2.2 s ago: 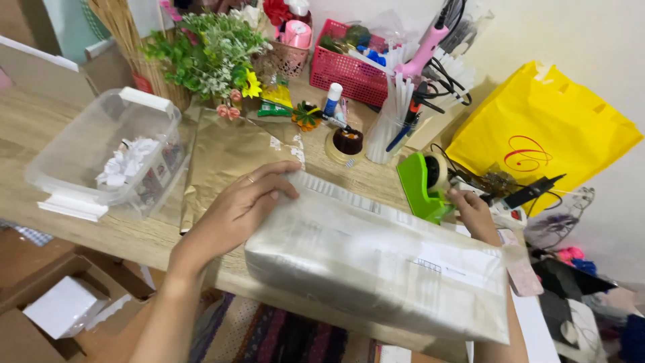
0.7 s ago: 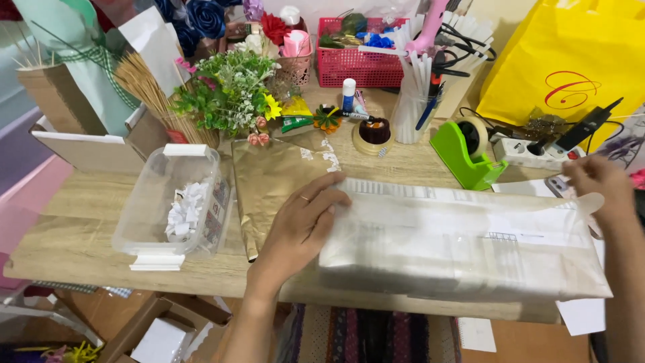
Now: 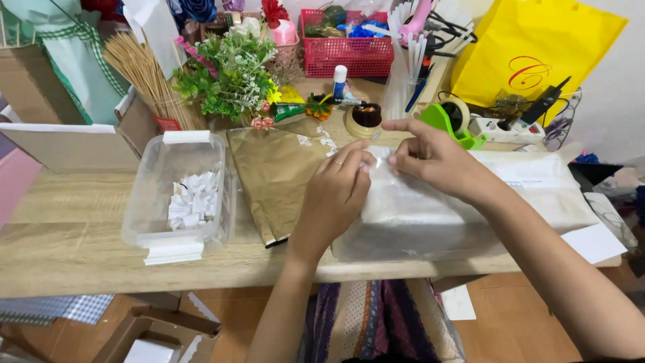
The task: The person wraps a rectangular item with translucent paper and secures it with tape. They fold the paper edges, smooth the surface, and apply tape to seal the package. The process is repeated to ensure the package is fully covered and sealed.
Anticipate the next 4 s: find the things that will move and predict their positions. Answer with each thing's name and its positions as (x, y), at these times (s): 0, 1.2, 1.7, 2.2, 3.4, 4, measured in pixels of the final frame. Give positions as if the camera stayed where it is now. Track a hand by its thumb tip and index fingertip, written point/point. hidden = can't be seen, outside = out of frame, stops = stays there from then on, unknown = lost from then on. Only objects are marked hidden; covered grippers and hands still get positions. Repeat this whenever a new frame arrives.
paper-wrapped rectangular box: (459, 205) (472, 207) (456, 196) (473, 197) (443, 198) (437, 200)
left hand: (367, 169)/(374, 163) (361, 174)/(365, 145) (361, 170)/(366, 143) (399, 165)/(410, 138) (515, 162)/(510, 147) (533, 172)/(536, 152)
right hand: (392, 164)/(383, 126) (399, 180)/(403, 122) (572, 340)/(568, 313) unknown

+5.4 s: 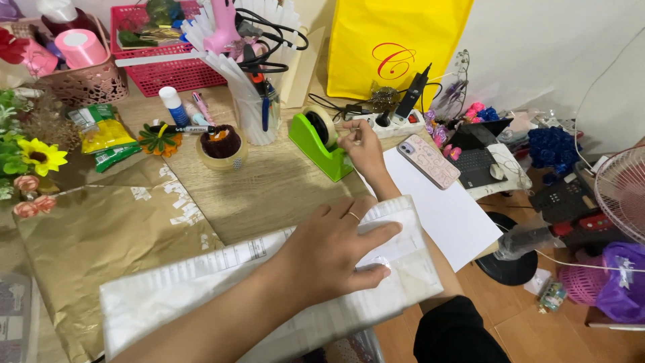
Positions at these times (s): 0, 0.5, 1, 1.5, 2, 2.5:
paper-wrapped rectangular box: (274, 292) (271, 289) (266, 286) (263, 291) (263, 289) (262, 285)
left hand: (383, 268)/(392, 228) (381, 262)/(389, 222) (382, 262)/(388, 220) (383, 261)/(379, 215) (385, 262)/(373, 196) (361, 211)/(360, 199)
right hand: (339, 140)/(343, 128) (351, 164)/(355, 162) (381, 159)/(382, 161) (394, 234)/(396, 229) (381, 228)/(383, 227) (373, 228)/(380, 231)

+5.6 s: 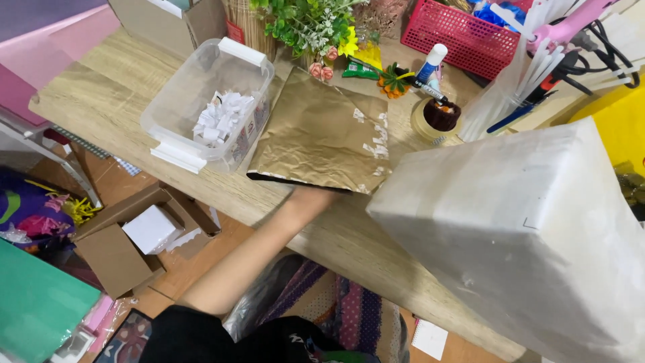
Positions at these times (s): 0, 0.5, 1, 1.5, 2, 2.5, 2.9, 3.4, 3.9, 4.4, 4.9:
translucent wrapping sheet: hidden (348, 153) (319, 95) (394, 121) (583, 187) (603, 192) (587, 191) (580, 197) (598, 189) (569, 166) outside
translucent wrapping sheet: hidden hidden (292, 99) (366, 128) (547, 174) (577, 179) (566, 176) (566, 184) (570, 179) (540, 155) (331, 18)
gold foil mailer bag: (322, 136) (303, 98) (312, 163) stops
left hand: (350, 156)/(347, 152) (336, 140)/(333, 152) (192, 105)/(207, 105) (327, 122)/(349, 99) (502, 136)/(514, 126) (501, 132)/(435, 158) (486, 128)/(466, 145) (483, 131)/(490, 122) (391, 104)/(491, 105) (512, 223)/(528, 181) (296, 70)/(314, 43)

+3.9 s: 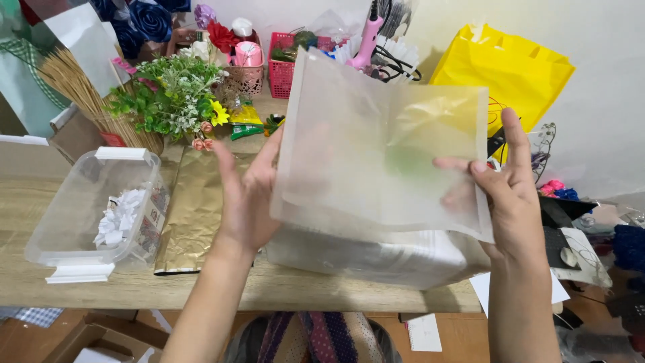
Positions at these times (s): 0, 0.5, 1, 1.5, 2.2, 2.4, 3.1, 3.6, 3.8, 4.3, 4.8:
translucent wrapping sheet: (383, 151) (363, 144) (495, 136) (383, 219) (398, 212) (397, 210) (393, 218) (388, 212) (382, 212) (383, 212) (385, 234)
translucent wrapping sheet: (373, 151) (352, 144) (176, 104) (206, 177) (212, 177) stops
left hand: (220, 150)/(303, 125) (350, 195)/(353, 163) (162, 150)/(168, 126) (191, 163)/(164, 129) (376, 247)/(370, 196) (375, 248)/(368, 194) (381, 258)/(372, 203) (373, 245)/(380, 210) (380, 220)/(383, 201) (385, 236)/(383, 191) (389, 282)/(365, 219)
right hand: (475, 164)/(503, 114) (447, 188)/(424, 162) (591, 183)/(588, 162) (460, 210)/(438, 202) (473, 217)/(463, 187) (471, 217)/(458, 199) (466, 229)/(450, 224) (445, 235)/(442, 200) (393, 226)/(396, 188) (389, 283)/(391, 224) (458, 236)/(430, 217)

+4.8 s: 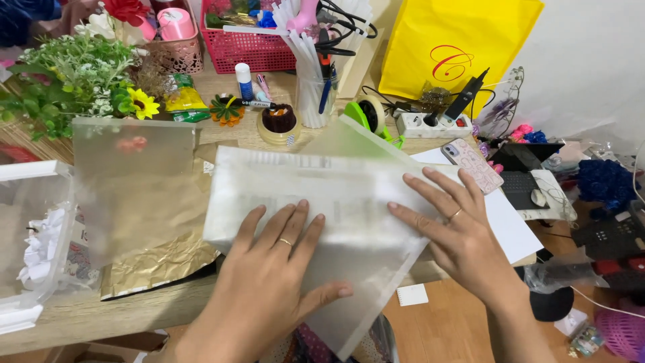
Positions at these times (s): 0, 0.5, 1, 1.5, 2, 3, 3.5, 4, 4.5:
paper-wrapped rectangular box: (338, 207) (338, 207) (338, 207) (345, 202) (344, 202) (340, 201) (338, 230) (342, 261) (341, 220)
translucent wrapping sheet: (343, 232) (332, 222) (322, 203) (321, 193) (318, 200) (315, 201) (322, 223) (321, 245) (321, 214)
left hand: (351, 288)/(318, 218) (277, 278)/(303, 245) (312, 242)/(304, 191) (320, 218)/(311, 183) (314, 171)/(305, 151) (331, 244)/(320, 151) (329, 289)/(331, 183) (344, 312)/(337, 222) (320, 280)/(329, 178)
right hand: (423, 221)/(391, 206) (409, 176)/(355, 161) (361, 232)/(341, 182) (336, 255)/(314, 168) (341, 251)/(320, 156) (340, 254)/(320, 163) (374, 273)/(341, 175) (399, 129)/(400, 123) (388, 130)/(394, 114)

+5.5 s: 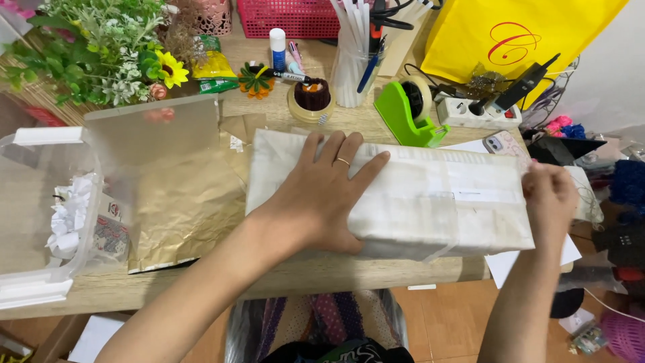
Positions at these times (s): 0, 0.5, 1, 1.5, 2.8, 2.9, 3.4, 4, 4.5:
paper-wrapped rectangular box: (388, 197) (390, 199) (387, 201) (387, 201) (384, 224) (385, 218) (387, 215) stops
translucent wrapping sheet: (368, 197) (371, 197) (374, 199) (373, 198) (367, 288) (372, 280) (362, 261) (363, 249) (365, 250)
left hand: (363, 244)/(384, 154) (364, 246)/(385, 155) (368, 245)/(384, 156) (371, 251)/(385, 156) (339, 280)/(388, 286) (343, 285)/(380, 275) (329, 260)/(320, 238) (326, 235)/(319, 238) (325, 231)/(323, 230)
right hand: (535, 169)/(531, 172) (359, 279)/(370, 284) (353, 249)/(372, 266) (371, 244)/(394, 264) (505, 291)/(501, 255) (494, 291)/(482, 260) (408, 263)/(412, 258) (411, 247)/(411, 254) (411, 249)/(412, 254)

